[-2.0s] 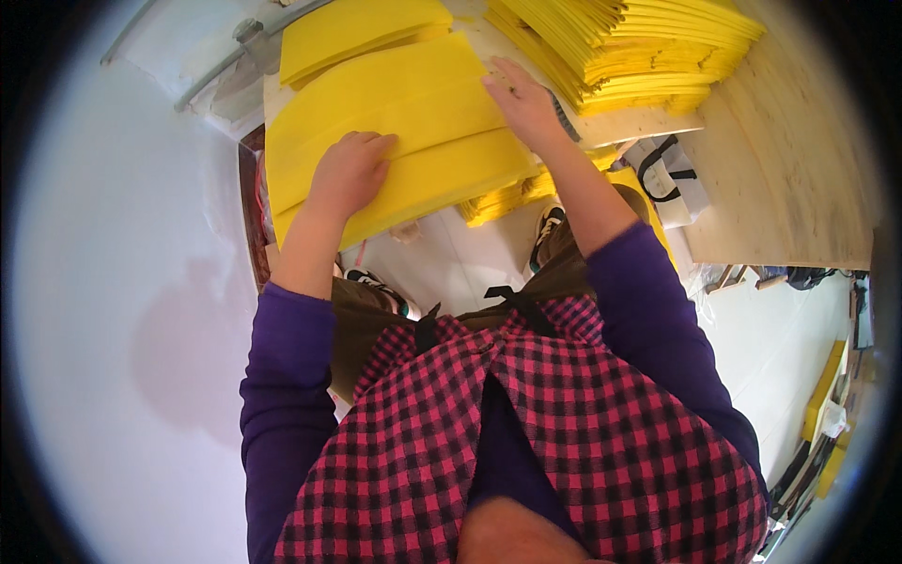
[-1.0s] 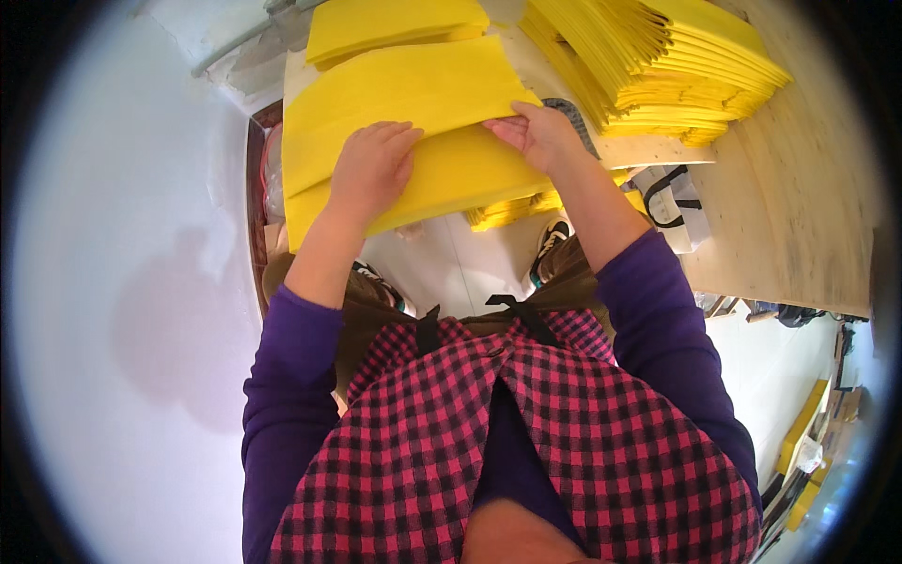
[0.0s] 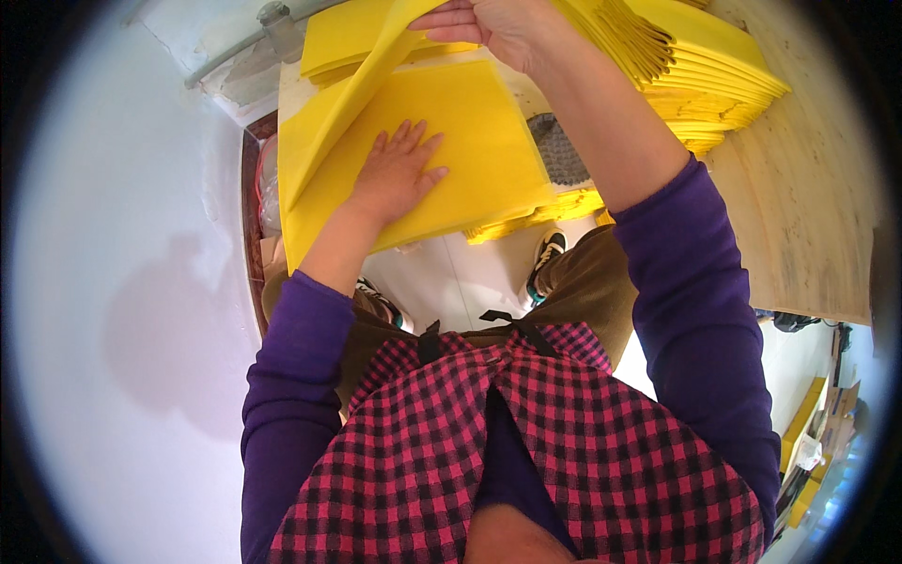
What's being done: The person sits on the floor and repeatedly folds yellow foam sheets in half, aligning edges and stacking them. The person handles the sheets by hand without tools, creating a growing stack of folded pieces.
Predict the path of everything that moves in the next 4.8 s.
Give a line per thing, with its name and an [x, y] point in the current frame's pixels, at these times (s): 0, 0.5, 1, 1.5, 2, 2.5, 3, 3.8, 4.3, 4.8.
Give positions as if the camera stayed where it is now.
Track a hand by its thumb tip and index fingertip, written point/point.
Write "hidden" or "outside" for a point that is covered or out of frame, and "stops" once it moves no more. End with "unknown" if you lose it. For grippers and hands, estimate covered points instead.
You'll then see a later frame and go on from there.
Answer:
bunch of yellow foam sheets: [364, 78] [349, 82] [368, 74] [394, 105] [404, 150] [404, 156] [405, 160] [404, 155] [405, 155] [408, 162]
left hand: [440, 172]/[435, 136] [385, 130]/[389, 107] [271, 176]/[289, 152] [271, 200]/[268, 177] [279, 221]/[285, 203] [274, 173]/[272, 167] [282, 153]/[284, 143] [275, 159]/[274, 144] [279, 163]/[279, 153] [283, 189]/[285, 174]
right hand: outside outside outside/[459, 11] [542, 105]/[523, 103] [536, 149]/[524, 156] [520, 114]/[520, 126] [500, 91]/[504, 90] [506, 84]/[505, 84] [505, 93]/[500, 86] [512, 110]/[509, 111]

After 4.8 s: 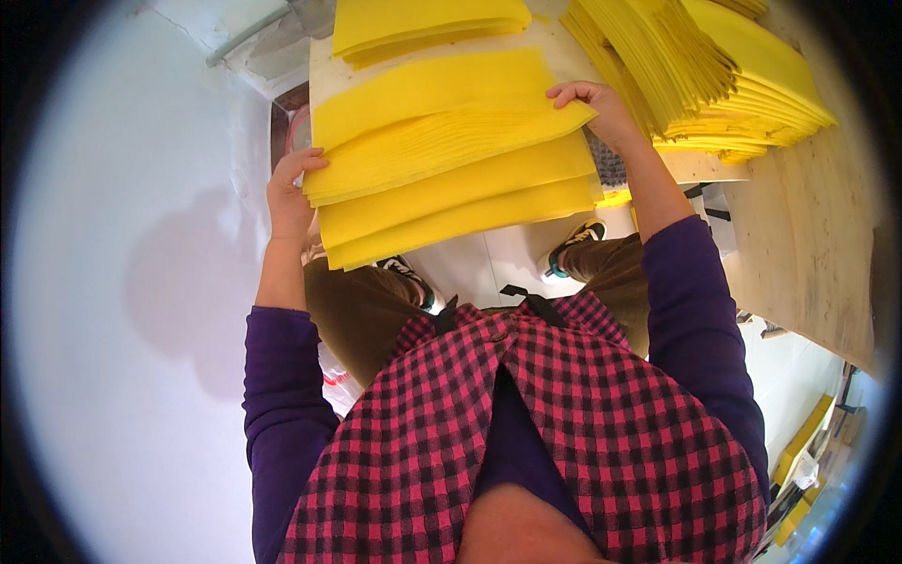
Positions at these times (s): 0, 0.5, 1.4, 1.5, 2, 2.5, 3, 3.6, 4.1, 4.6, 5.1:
bunch of yellow foam sheets: [451, 152] [448, 151] [461, 148] [460, 148] [460, 148] [460, 148] [461, 149] [468, 137] [461, 138] [456, 133] [466, 148]
left hand: [319, 174]/[321, 160] [295, 128]/[299, 106] [407, 149]/[397, 120] stops
right hand: [560, 104]/[557, 105] [558, 109]/[557, 109] [598, 88]/[579, 80] [596, 85]/[575, 81] [588, 82]/[568, 81] [579, 86]/[568, 88] [576, 88]/[567, 89] [584, 110]/[579, 100] [668, 148]/[649, 142] [661, 143]/[639, 157] [661, 170]/[633, 154]

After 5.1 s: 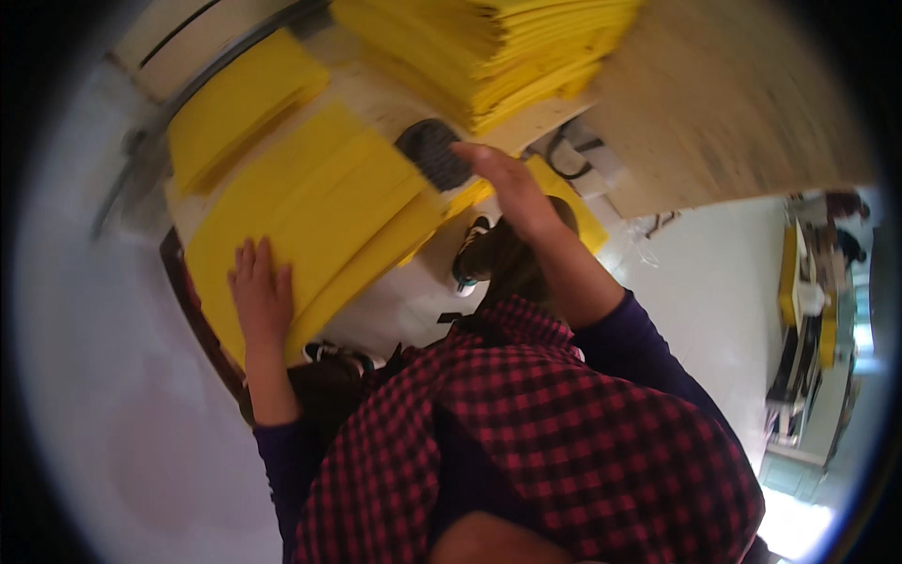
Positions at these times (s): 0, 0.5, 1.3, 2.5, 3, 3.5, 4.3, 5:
bunch of yellow foam sheets: [317, 226] [314, 227] [307, 226] [299, 243] [299, 239] [302, 240] stops
right hand: [481, 152]/[456, 151] [420, 160]/[405, 147] [284, 255]/[284, 208] [297, 243]/[294, 195] [300, 244]/[296, 195] [288, 245]/[289, 193] [325, 212]/[336, 160] [330, 213]/[336, 162]

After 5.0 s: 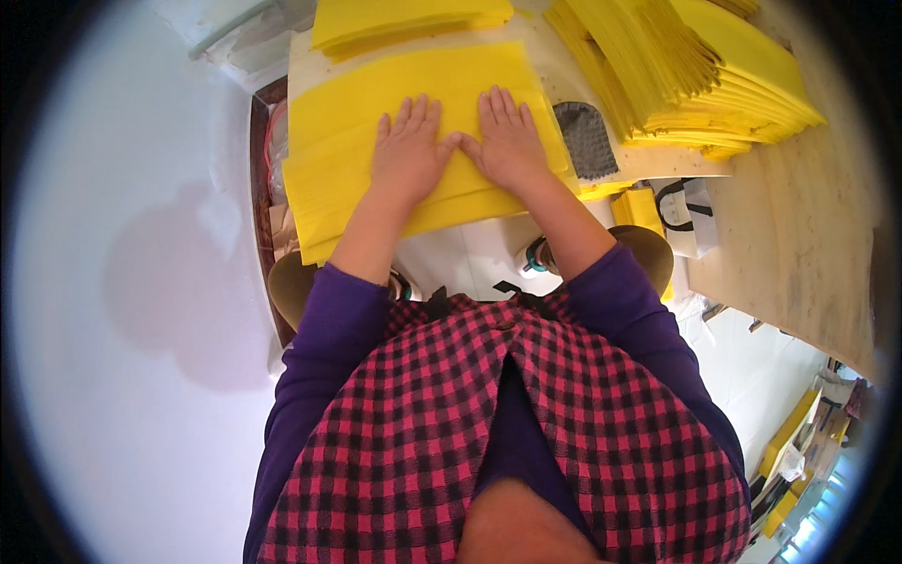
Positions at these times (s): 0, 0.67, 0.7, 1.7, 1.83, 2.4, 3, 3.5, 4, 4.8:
right hand: [459, 136]/[487, 93] [469, 133]/[502, 93] [470, 133]/[502, 93] [495, 128]/[520, 94] [506, 113]/[520, 87] [484, 89]/[486, 83] [490, 106]/[487, 89] [488, 114]/[487, 98] [483, 118]/[484, 100] [487, 95]/[487, 82]

